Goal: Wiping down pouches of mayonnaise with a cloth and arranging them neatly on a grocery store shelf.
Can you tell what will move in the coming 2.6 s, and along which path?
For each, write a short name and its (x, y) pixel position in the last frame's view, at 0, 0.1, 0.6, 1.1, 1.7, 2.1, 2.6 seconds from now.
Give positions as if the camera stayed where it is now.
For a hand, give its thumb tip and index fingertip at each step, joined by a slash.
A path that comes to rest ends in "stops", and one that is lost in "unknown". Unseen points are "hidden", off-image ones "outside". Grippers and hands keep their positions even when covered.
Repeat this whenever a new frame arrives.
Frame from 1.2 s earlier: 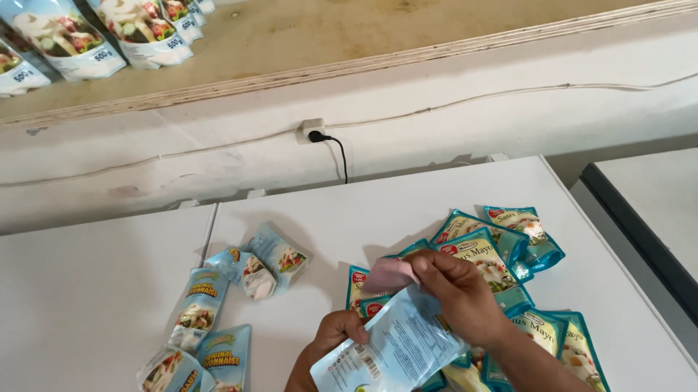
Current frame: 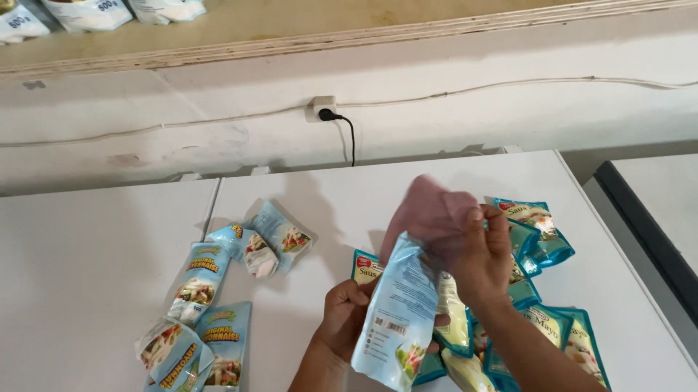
light blue mayonnaise pouch: (397, 314) (388, 301) (356, 258) (362, 258) (381, 261) (386, 266) (348, 276)
pink cloth: (432, 218) (440, 211) (368, 284) (391, 318) (413, 349) (396, 353) hidden
left hand: (366, 296)/(416, 281) (358, 282)/(403, 264) (324, 254)/(365, 237) (325, 244)/(358, 223) (370, 236)/(384, 235) (375, 240)/(391, 246) (341, 253)/(356, 252)
right hand: (469, 212)/(463, 213) (476, 216)/(465, 214) (399, 319)/(391, 314) (379, 291)/(377, 263) (409, 313)/(403, 303) (394, 320)/(392, 306) (362, 324)/(377, 289)

